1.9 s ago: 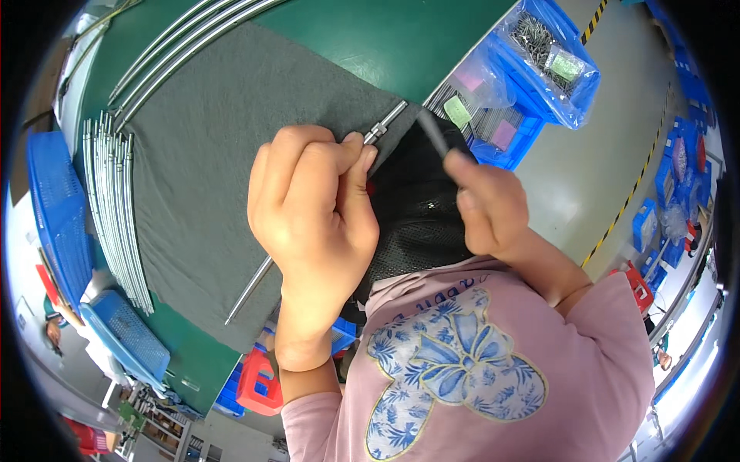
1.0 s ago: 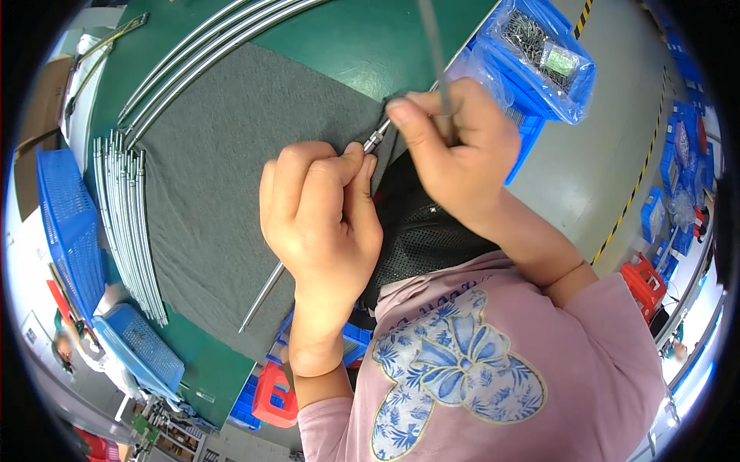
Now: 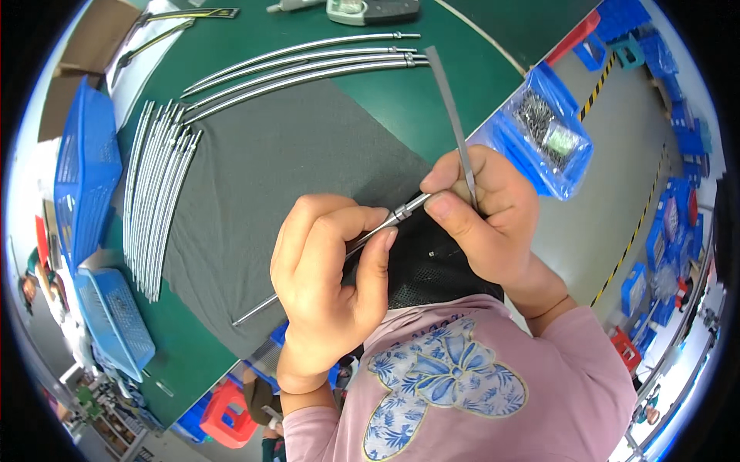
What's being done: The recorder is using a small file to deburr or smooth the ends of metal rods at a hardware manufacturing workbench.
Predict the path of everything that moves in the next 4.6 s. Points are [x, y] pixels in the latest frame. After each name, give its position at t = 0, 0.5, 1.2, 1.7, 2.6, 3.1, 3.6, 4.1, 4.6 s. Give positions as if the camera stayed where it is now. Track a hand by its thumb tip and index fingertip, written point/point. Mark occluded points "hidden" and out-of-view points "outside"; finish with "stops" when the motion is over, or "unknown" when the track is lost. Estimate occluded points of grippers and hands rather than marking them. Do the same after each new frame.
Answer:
small flat metal file: [452, 121] [489, 139] [479, 135] [474, 134] [395, 142] [347, 205] [430, 133] [421, 130] [404, 182]
steel rod with collar: [332, 259] [319, 292] [317, 290] [316, 288] [161, 360] [215, 304] [320, 253] [319, 247] [324, 240]
left hand: [380, 228]/[373, 222] [385, 254]/[369, 252] [378, 255]/[368, 251] [374, 253]/[367, 247] [97, 371]/[81, 342] [104, 350]/[111, 344] [223, 305]/[214, 310] [379, 221]/[374, 206] [385, 202]/[384, 194]
right hand: [426, 200]/[423, 183] [437, 233]/[437, 206] [433, 229]/[433, 204] [430, 228]/[430, 203] [382, 218]/[370, 194] [356, 256]/[348, 262] [430, 173]/[433, 201] [420, 172]/[428, 197] [425, 219]/[421, 241]

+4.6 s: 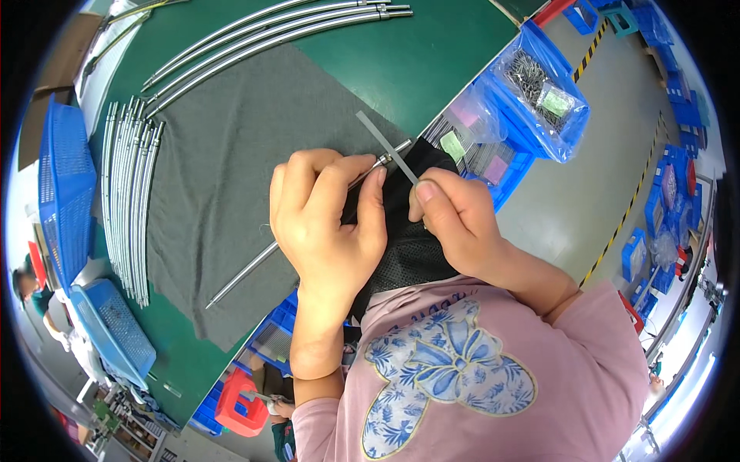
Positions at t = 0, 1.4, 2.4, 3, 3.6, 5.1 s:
small flat metal file: [391, 150] [393, 152] [400, 150] [406, 156] [415, 163] [407, 138]
right hand: [417, 189]/[414, 213] [455, 208]/[416, 177] [435, 210]/[412, 182] [432, 204]/[409, 171] [442, 210]/[420, 182] [424, 192]/[401, 162]

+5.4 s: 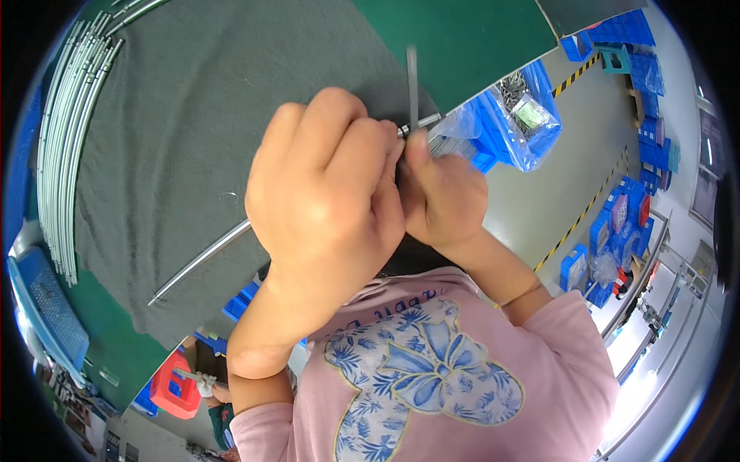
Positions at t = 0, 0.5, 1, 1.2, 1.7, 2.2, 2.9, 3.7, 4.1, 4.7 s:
small flat metal file: [413, 95] [425, 141] [413, 119] [396, 76] [415, 148] [498, 127] [517, 128] [433, 85] [419, 79] [390, 131]
steel rod with collar: [289, 201] [287, 202] [292, 199] [293, 198] [290, 194] stops
dark grey cloth: [225, 144] [225, 144] [225, 144] [225, 144] [225, 144] [236, 127] stops
left hand: [376, 138]/[377, 142] [381, 140]/[381, 144] [378, 143]/[380, 143] [380, 151]/[383, 142] [377, 141]/[373, 148] [371, 140]/[371, 140] [373, 133]/[372, 133] [367, 135]/[364, 131] [371, 144]/[372, 135] [375, 145]/[376, 140]
right hand: [406, 165]/[399, 126] [454, 201]/[435, 161] [442, 195]/[422, 156] [422, 180]/[407, 140] [418, 183]/[427, 152] [420, 142]/[424, 144] [447, 122]/[463, 121] [415, 119]/[419, 107] [434, 136]/[439, 127] [406, 175]/[395, 178]

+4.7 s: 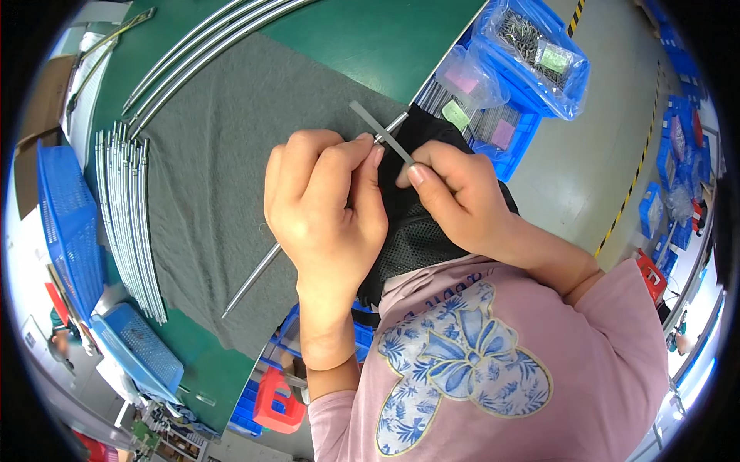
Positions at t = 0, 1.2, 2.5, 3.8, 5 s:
small flat metal file: [385, 135] [382, 126] [380, 130] [413, 156] [395, 143]
right hand: [412, 169]/[406, 175] [413, 165]/[413, 187] [402, 166]/[405, 177] [415, 171]/[422, 195] [415, 173]/[421, 195]

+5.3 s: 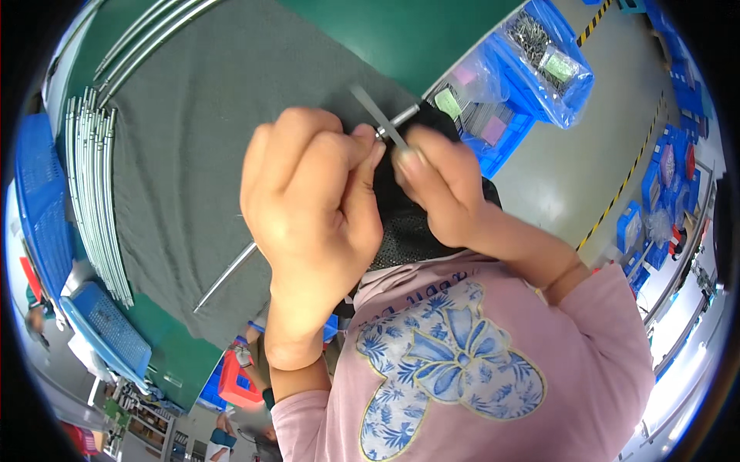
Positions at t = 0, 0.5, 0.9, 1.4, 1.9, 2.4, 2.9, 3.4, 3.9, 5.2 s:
small flat metal file: [383, 120] [383, 125] [463, 81] [433, 105] [457, 85] [386, 118] [370, 100] [398, 129] [406, 139] [373, 105]
left hand: [368, 146]/[359, 156] [365, 142]/[357, 146] [358, 142]/[351, 138] [349, 141]/[346, 142] [361, 135]/[353, 135] [364, 139]/[357, 139] [365, 140]/[360, 144] [368, 138]/[363, 146] [370, 140]/[360, 149] [364, 139]/[357, 145]
right hand: [402, 156]/[401, 175] [393, 156]/[398, 171] [437, 124]/[430, 117] [373, 120]/[397, 123] [446, 133]/[447, 149] [413, 158]/[408, 186] [406, 139]/[408, 181] [420, 173]/[424, 210] [423, 178]/[425, 218] [399, 148]/[402, 186]

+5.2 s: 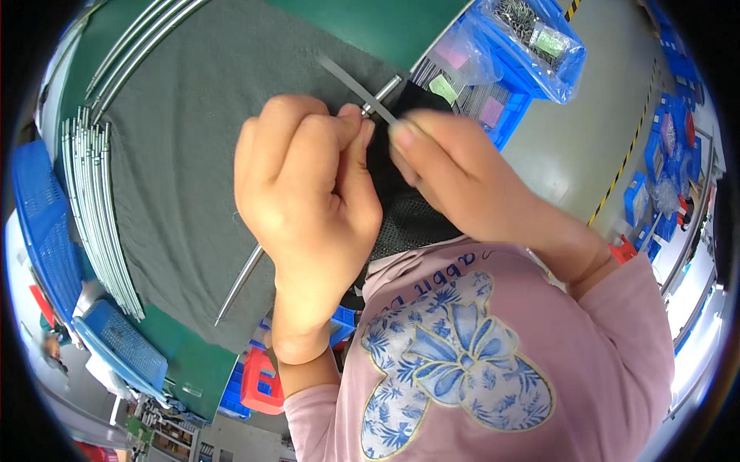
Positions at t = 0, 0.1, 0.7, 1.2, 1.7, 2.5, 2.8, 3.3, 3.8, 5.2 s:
small flat metal file: [361, 92] [386, 119] [431, 123] [479, 51] [437, 52] outside hidden outside outside [405, 136]
steel rod with collar: [299, 194] [300, 199] [295, 201] [291, 199] [291, 193] [296, 216] [206, 16] [204, 10] [210, 4] [210, 4]
steel rod with collar: hidden hidden hidden hidden hidden [115, 244] [115, 244] [132, 214] [216, 217] [284, 205]
dark grey cloth: [225, 156] [225, 156] [225, 156] [218, 161] [219, 165] stops
left hand: [355, 127]/[348, 133] [356, 128]/[349, 134] [350, 131]/[342, 138] [338, 125]/[330, 129] [347, 126]/[341, 129] [345, 197]/[307, 191] [117, 238]/[115, 250] [134, 192]/[128, 201] [206, 263]/[186, 253] [341, 137]/[337, 125]
right hand: [391, 132]/[400, 171] [411, 151]/[417, 187] [452, 164]/[448, 186] [419, 114]/[423, 113] [393, 71]/[425, 79] [441, 42]/[431, 65] outside outside outside/[439, 21] [435, 167]/[439, 185]

